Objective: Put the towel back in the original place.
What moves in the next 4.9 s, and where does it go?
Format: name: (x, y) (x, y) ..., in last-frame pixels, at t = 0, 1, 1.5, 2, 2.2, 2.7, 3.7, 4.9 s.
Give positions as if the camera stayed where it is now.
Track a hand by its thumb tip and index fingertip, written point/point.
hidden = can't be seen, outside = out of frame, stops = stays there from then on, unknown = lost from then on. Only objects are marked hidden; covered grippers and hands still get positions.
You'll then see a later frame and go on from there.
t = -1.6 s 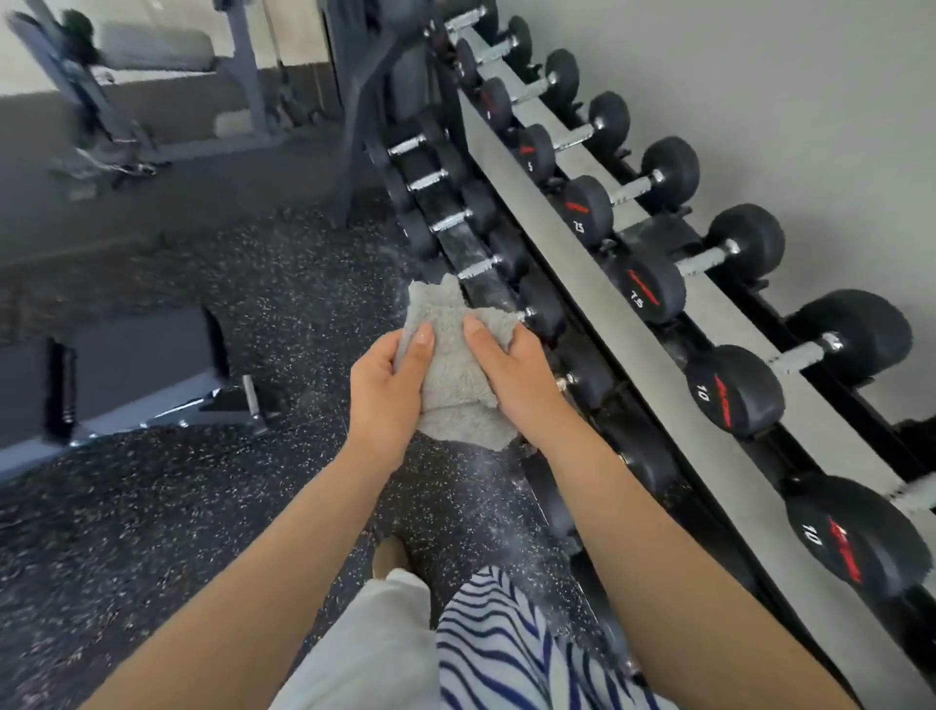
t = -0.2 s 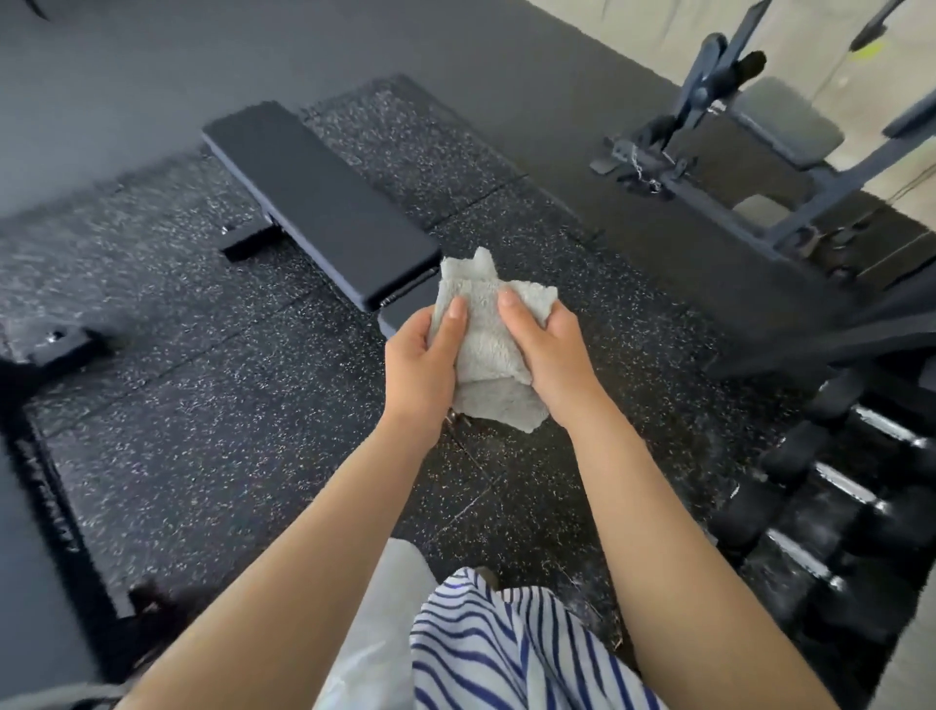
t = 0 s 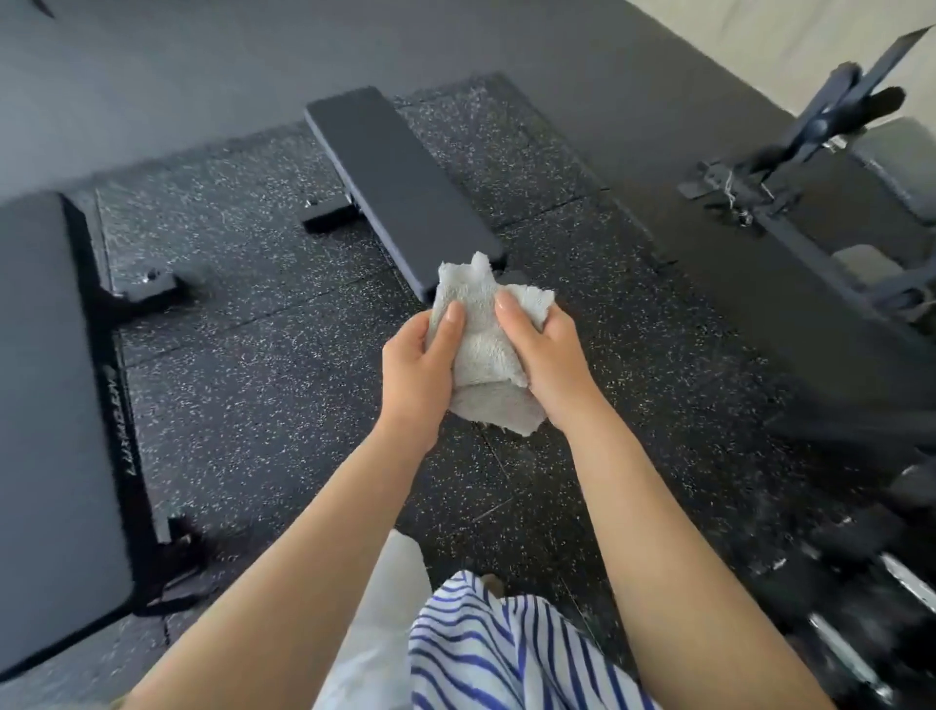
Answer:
folded gray towel: (488, 345) (258, 184) (210, 120) (199, 27) (180, 11) outside outside outside
left hand: (460, 303)/(458, 342) (223, 145)/(223, 182) (178, 85)/(189, 119) outside/(177, 19) outside/(161, 5) outside outside outside
right hand: (499, 296)/(487, 311) (257, 139)/(273, 171) (208, 82)/(209, 99) outside/(202, 21) outside/(184, 5) outside outside outside

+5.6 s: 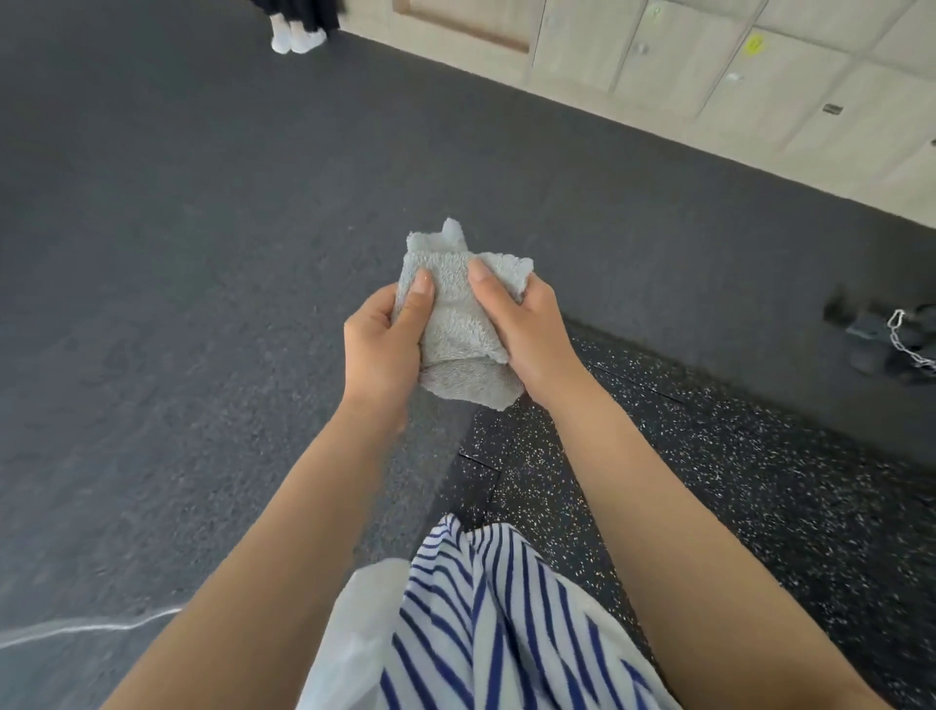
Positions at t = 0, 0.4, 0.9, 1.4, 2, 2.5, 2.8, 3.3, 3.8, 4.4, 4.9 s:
folded gray towel: (462, 316) (431, 197) (353, 44) outside outside outside outside outside outside outside outside
left hand: (429, 273)/(441, 307) (400, 154)/(412, 191) outside/(338, 36) outside outside outside outside outside outside outside outside
right hand: (472, 269)/(465, 283) (439, 156)/(437, 179) (361, 12)/(364, 37) outside outside outside outside outside outside outside outside

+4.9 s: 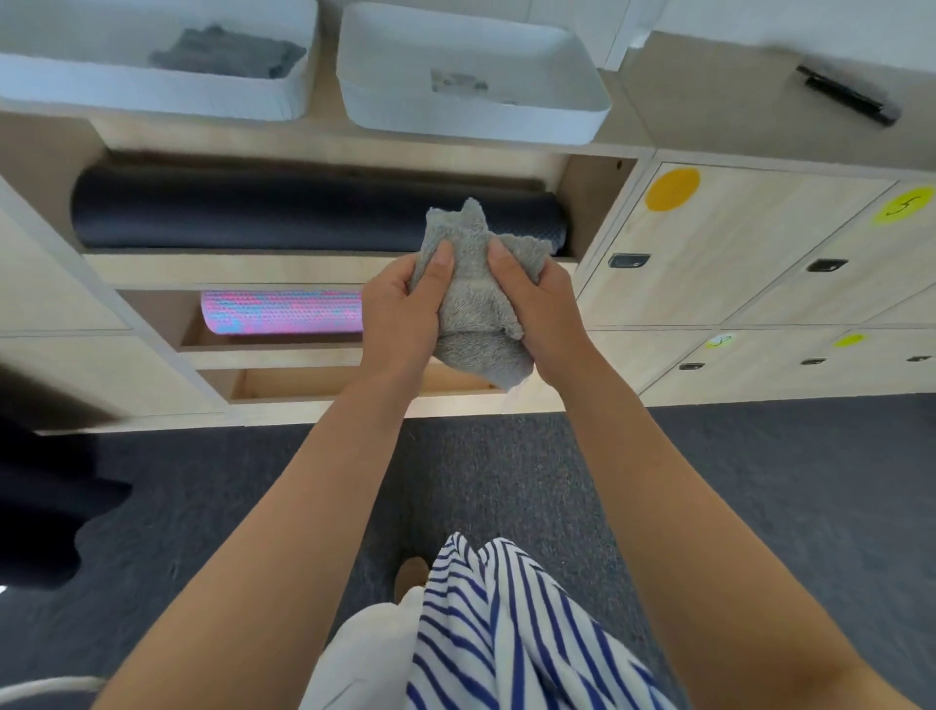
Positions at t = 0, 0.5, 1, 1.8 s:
folded gray towel: (477, 296) (479, 214) (519, 84) (499, 78)
left hand: (448, 246)/(459, 273) (449, 168)/(456, 196) (491, 32)/(488, 74) (476, 46)/(467, 69)
right hand: (489, 248)/(478, 262) (487, 174)/(485, 190) (527, 35)/(520, 53) (494, 48)/(516, 64)

